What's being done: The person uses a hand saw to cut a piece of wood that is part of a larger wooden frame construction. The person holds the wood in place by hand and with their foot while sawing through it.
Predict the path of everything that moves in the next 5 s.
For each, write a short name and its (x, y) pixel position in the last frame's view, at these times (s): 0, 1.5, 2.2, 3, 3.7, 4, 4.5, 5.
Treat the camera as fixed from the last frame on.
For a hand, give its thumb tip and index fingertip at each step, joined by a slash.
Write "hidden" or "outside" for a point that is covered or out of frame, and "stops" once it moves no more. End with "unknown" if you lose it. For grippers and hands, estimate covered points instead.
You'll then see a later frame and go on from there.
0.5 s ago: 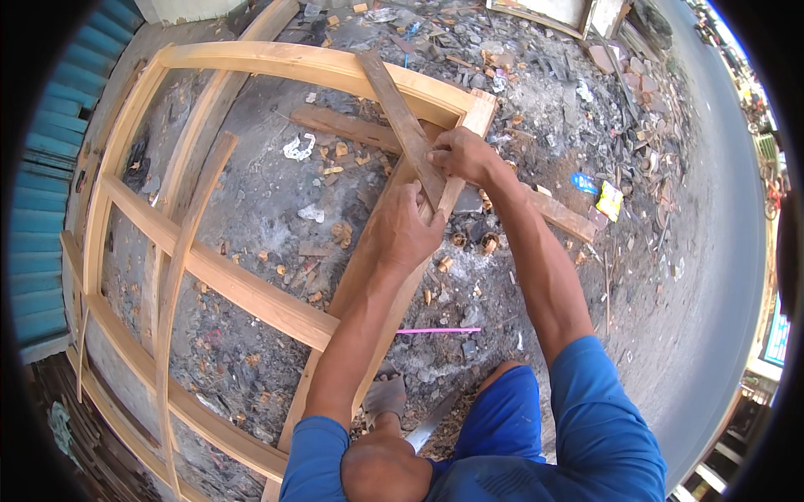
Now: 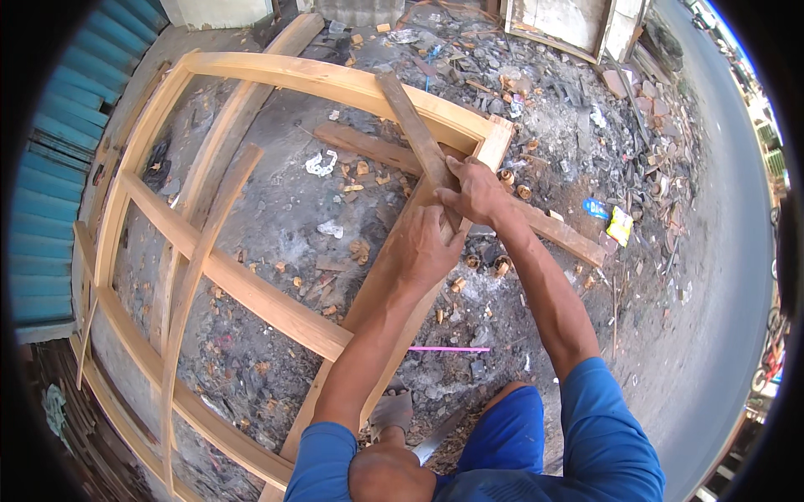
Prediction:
short dark wooden slat: (418, 138) (419, 151) (426, 158) (420, 156) (400, 141) (419, 145) (428, 143) (433, 139)
left hand: (460, 235)/(441, 212) (437, 175)/(436, 180) (409, 127)/(402, 138) (407, 129)/(396, 137) (397, 132)/(384, 139) (449, 284)/(419, 240) (456, 292)/(434, 243) (461, 293)/(439, 244)
right hand: (441, 194)/(452, 158) (493, 173)/(500, 169) (494, 172)/(488, 178) (450, 236)/(463, 226) (442, 228)/(459, 220) (450, 225)/(486, 197) (454, 222)/(485, 191) (465, 223)/(502, 190)

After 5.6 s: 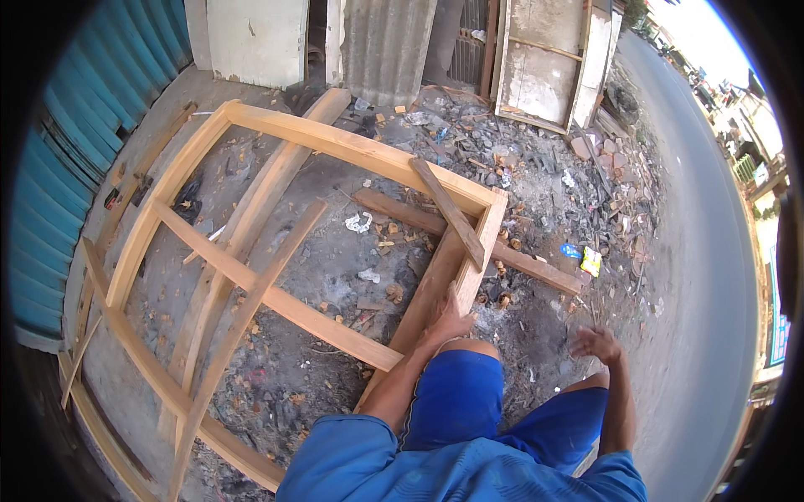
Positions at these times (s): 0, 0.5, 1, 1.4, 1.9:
short dark wooden slat: (450, 210) (443, 201) (514, 267) (632, 394) (542, 352)
left hand: (483, 315)/(457, 278) (428, 353)/(415, 331) (431, 370)/(411, 350) outside outside
right hand: (588, 334)/(582, 339) (452, 243)/(468, 214) (531, 335)/(539, 317) (634, 412)/(638, 415) (582, 378)/(585, 362)

